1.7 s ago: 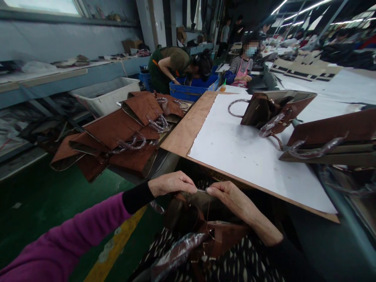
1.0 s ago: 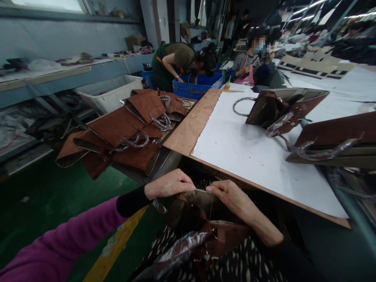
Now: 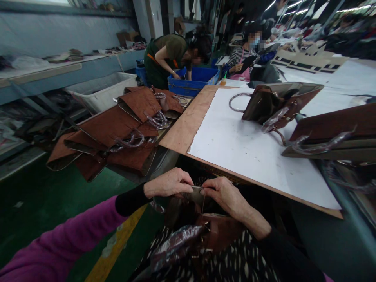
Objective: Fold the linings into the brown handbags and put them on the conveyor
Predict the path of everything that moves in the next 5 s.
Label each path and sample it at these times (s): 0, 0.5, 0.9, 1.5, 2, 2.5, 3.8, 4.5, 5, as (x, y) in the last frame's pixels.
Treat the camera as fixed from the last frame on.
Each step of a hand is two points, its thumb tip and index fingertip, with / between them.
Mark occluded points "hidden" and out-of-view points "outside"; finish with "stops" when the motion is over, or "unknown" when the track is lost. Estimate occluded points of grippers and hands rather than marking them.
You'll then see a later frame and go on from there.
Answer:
brown handbag with olive lining: (200, 222) (205, 221) (209, 222) (207, 223) (199, 220) (199, 221) (194, 227) (197, 226) (204, 227)
left hand: (195, 192)/(194, 194) (202, 191)/(198, 194) (205, 190)/(201, 194) (204, 191)/(201, 194) (186, 184)/(184, 190) (188, 185)/(183, 193) (184, 193)/(182, 201) (188, 196)/(186, 200) (192, 196)/(188, 202)
right hand: (204, 191)/(203, 198) (223, 203)/(214, 194) (226, 199)/(221, 203) (213, 196)/(216, 203) (211, 194)/(216, 203) (210, 194)/(214, 203) (187, 192)/(194, 203) (196, 196)/(196, 206) (224, 199)/(229, 209)

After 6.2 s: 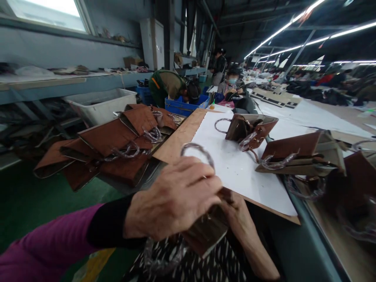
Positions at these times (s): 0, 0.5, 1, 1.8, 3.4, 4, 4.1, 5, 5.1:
brown handbag with olive lining: (206, 223) (204, 216) (193, 220) (192, 222) (201, 227) (203, 227) stops
left hand: (216, 198)/(217, 194) (179, 204)/(181, 193) (167, 192)/(169, 194) (174, 186)/(180, 189) (194, 195)/(202, 194) (200, 195)/(203, 197) (201, 195)/(203, 197) (202, 193)/(209, 194) (203, 196)/(214, 197)
right hand: (214, 198)/(209, 199) (228, 215)/(226, 208) (237, 246)/(233, 239) (223, 224)/(232, 238) unknown

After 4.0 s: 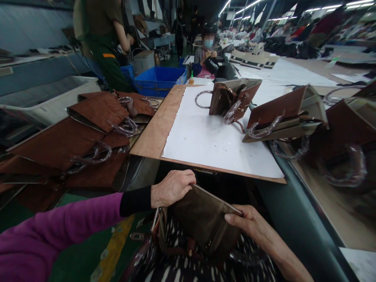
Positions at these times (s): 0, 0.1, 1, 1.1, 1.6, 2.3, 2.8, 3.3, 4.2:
brown handbag with olive lining: (197, 222) (197, 222) (198, 224) (198, 225) (200, 227) (196, 229) (192, 221) (191, 222) (189, 220)
left hand: (190, 186)/(193, 187) (191, 186)/(193, 188) (191, 184)/(199, 183) (193, 187)/(205, 184) (201, 194)/(203, 198) (204, 196)/(205, 200) (184, 186)/(188, 179) (185, 187)/(190, 183) (182, 182)/(187, 184)
right hand: (226, 219)/(225, 226) (226, 218)/(225, 225) (226, 220)/(226, 226) (227, 219)/(226, 228) (229, 212)/(224, 212) (213, 202)/(212, 208) (210, 195)/(210, 205) (205, 194)/(204, 191) (199, 188)/(202, 193)

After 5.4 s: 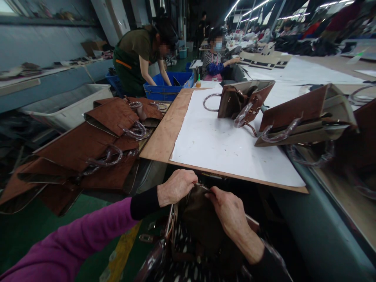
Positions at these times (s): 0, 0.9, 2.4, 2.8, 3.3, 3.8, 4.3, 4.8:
brown handbag with olive lining: (200, 227) (200, 227) (197, 225) (197, 225) (198, 226) (194, 228) (189, 228) (188, 219)
left hand: (192, 183)/(194, 188) (189, 183)/(192, 186) (191, 185)/(191, 186) (191, 183)/(192, 187) (190, 185)/(192, 189) (178, 187)/(178, 191) (176, 186)/(176, 190) (161, 209)/(165, 189)
right hand: (210, 194)/(212, 198) (207, 190)/(207, 188) (199, 185)/(197, 189) (197, 186)/(194, 187) (196, 188)/(194, 190) (186, 189)/(181, 189) (181, 191)/(176, 186) (189, 169)/(184, 171)

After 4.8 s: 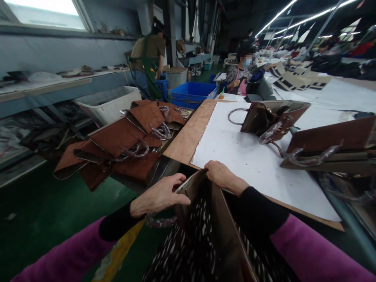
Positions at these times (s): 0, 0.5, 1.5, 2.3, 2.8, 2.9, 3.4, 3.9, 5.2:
brown handbag with olive lining: (209, 219) (220, 226) (222, 230) (226, 232) (225, 233) (225, 233) (220, 228) (221, 225) (213, 225)
left hand: (188, 202)/(190, 187) (193, 200)/(196, 196) (211, 193)/(210, 194) (223, 197)/(219, 198) (222, 196)/(219, 198) (223, 197)/(219, 199) (218, 193)/(215, 196) (202, 186)/(198, 192) (196, 192)/(197, 196)
right hand: (211, 174)/(205, 175) (229, 201)/(229, 205) (229, 201)/(230, 204) (227, 192)/(238, 202) (226, 192)/(236, 203) (227, 193)/(235, 203) (221, 192)/(220, 197) (222, 192)/(224, 198) (208, 192)/(208, 199)

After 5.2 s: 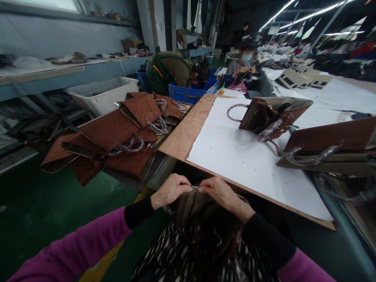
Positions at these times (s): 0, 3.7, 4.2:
brown handbag with olive lining: (273, 117) (297, 129) (257, 180)
left hand: (190, 190)/(192, 193) (282, 128)/(265, 127) (227, 186)/(221, 178)

